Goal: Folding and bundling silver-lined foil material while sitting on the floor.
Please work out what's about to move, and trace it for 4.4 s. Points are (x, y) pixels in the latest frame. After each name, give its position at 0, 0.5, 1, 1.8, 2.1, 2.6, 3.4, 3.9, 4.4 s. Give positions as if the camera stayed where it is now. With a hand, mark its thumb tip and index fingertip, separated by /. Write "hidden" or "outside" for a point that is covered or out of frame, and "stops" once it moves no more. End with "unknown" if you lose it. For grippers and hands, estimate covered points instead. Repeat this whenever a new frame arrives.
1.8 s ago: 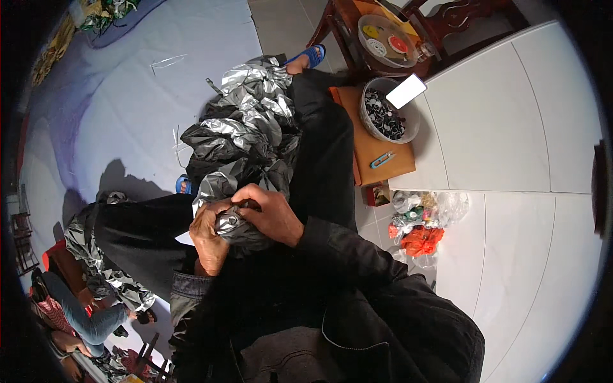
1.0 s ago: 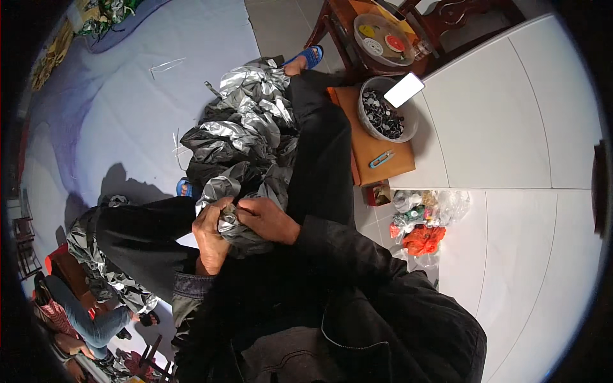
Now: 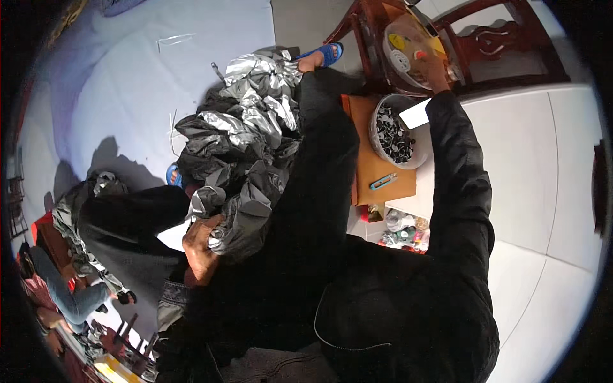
silver-lined gray umbrella canopy: (235, 215) (236, 214) (235, 215) (236, 215) (236, 215) (236, 213) (225, 234) stops
white plastic disc: (399, 60) (399, 60) (398, 59) (420, 56) (424, 58) (249, 145) (220, 198) (214, 205) (212, 205)
right hand: (412, 58)/(415, 57) (403, 59)/(411, 59) (412, 60)/(416, 61) (430, 59)/(429, 57) (432, 62)/(429, 60) (264, 140)/(259, 139) (231, 200)/(233, 194) stops

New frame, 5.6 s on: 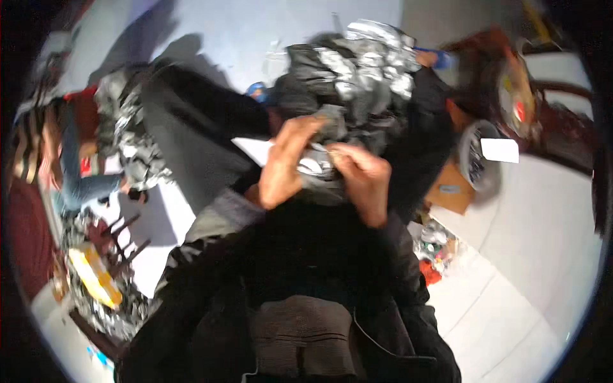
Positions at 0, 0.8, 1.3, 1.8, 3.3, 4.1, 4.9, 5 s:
silver-lined gray umbrella canopy: (318, 167) (319, 153) (318, 149) (317, 154) (315, 184) (331, 135) (332, 146) (331, 147)
left hand: (322, 160)/(323, 125) (309, 154)/(308, 139) (308, 154)/(310, 141) (304, 155)/(302, 142) (343, 261)/(363, 256) (294, 173)/(305, 165) (299, 204)/(315, 189) (299, 203)/(314, 189)
right hand: (335, 153)/(332, 146) (321, 149)/(321, 143) (323, 149)/(325, 143) (320, 150)/(326, 149) (318, 114)/(317, 118) (410, 102)/(399, 96) (398, 94)/(391, 97) (396, 93)/(388, 95)

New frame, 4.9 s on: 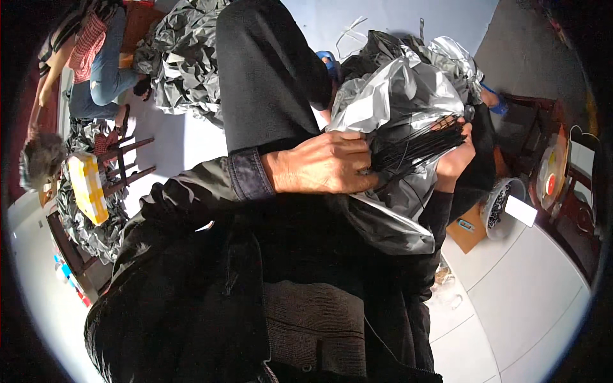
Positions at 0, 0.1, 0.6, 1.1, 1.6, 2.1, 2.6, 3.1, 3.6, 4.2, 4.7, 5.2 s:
silver-lined gray umbrella canopy: (397, 144) (396, 145) (395, 148) (392, 150) (389, 141) (373, 132) (373, 128) (370, 127) (370, 126) (390, 101) (395, 85) (405, 80)
left hand: (349, 185)/(372, 178) (350, 185)/(371, 177) (348, 185)/(372, 175) (348, 181)/(373, 178) (347, 174)/(377, 174) (342, 160)/(368, 161) (322, 161)/(343, 154) (327, 161)/(340, 150) (329, 163)/(339, 149) (372, 130)/(380, 111) (393, 123)/(392, 107) (394, 127)/(393, 109)
right hand: (467, 125)/(461, 125) (465, 123)/(459, 122) (465, 120)/(455, 116) (458, 114)/(446, 115) (449, 111)/(441, 113) (428, 105)/(417, 104) (428, 92)/(415, 90) (416, 76)/(403, 79) (409, 75)/(401, 77) (464, 100)/(466, 95) (399, 116)/(402, 103) (414, 110)/(421, 98)

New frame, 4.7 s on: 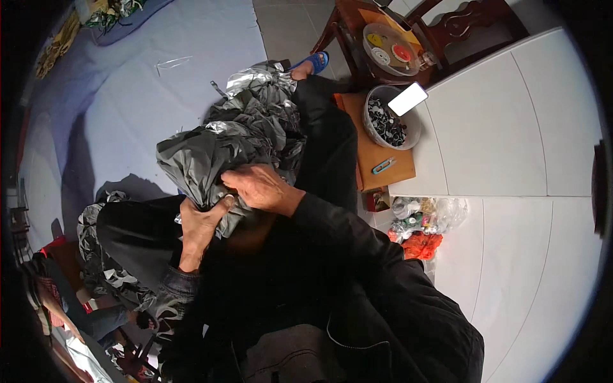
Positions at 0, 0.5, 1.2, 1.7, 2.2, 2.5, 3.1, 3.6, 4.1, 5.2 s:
silver-lined gray umbrella canopy: (206, 175) (201, 174) (215, 175) (215, 171) (215, 168) (215, 168) (219, 168) stops
left hand: (228, 198)/(221, 188) (224, 205)/(215, 194) (213, 201)/(209, 195) (218, 197)/(218, 192) (227, 199)/(225, 204) (228, 199)/(223, 202) (236, 201)/(230, 206) stops
right hand: (231, 186)/(222, 179) (226, 178)/(218, 169) (233, 206)/(219, 190) (238, 203)/(239, 192) (238, 200)/(243, 196) (245, 211)/(244, 199) (246, 202)/(256, 205) (246, 209)/(257, 216) (246, 211)/(255, 202) (251, 212)/(252, 209)

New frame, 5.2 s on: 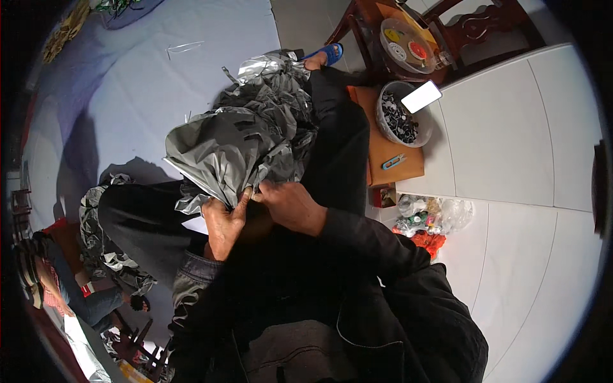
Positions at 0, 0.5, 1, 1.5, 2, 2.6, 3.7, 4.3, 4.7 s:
silver-lined gray umbrella canopy: (230, 156) (229, 156) (219, 152) (237, 162) (226, 152) (227, 154) (94, 227) stops
silver-lined gray umbrella canopy: hidden hidden hidden hidden hidden hidden (244, 176) (244, 176) (241, 162)
left hand: (245, 192)/(236, 194) (246, 192)/(233, 198) (226, 179)/(229, 186) (221, 185)/(224, 182) (128, 176)/(139, 171) (222, 193)/(195, 152) (122, 252)/(108, 252) (219, 208)/(217, 200) (233, 181)/(245, 180)
right hand: (259, 200)/(260, 197) (255, 190)/(261, 209) (241, 181)/(249, 159) (264, 161)/(269, 143) (298, 129)/(299, 119) (282, 140)/(283, 124) (285, 134)/(283, 132) (240, 132)/(237, 128) (236, 137)/(236, 134)

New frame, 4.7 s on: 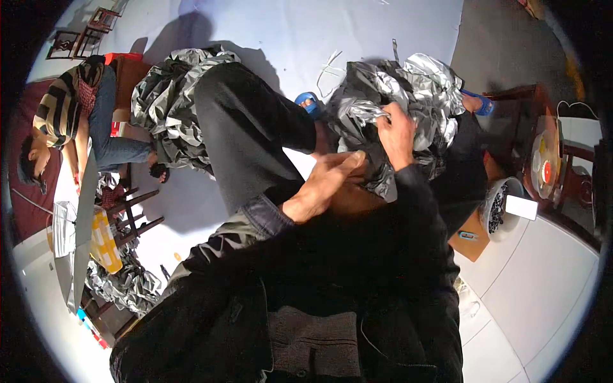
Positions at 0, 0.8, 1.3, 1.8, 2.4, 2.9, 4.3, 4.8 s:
silver-lined gray umbrella canopy: (369, 139) (376, 151) (371, 149) (377, 156) (368, 155) (374, 162) (374, 158) (372, 152)
left hand: (360, 155)/(365, 159) (361, 142)/(371, 139) (361, 161)/(369, 150) (359, 172)/(370, 147) (345, 160)/(345, 156) (341, 149)/(350, 155) (370, 196)/(370, 185) (358, 174)/(357, 164)
right hand: (381, 114)/(382, 111) (399, 176)/(410, 166) (377, 169)/(389, 160) (391, 162)/(402, 161) (366, 171)/(371, 164) (357, 173)/(361, 163) (376, 178)/(387, 159) (398, 179)/(408, 166)

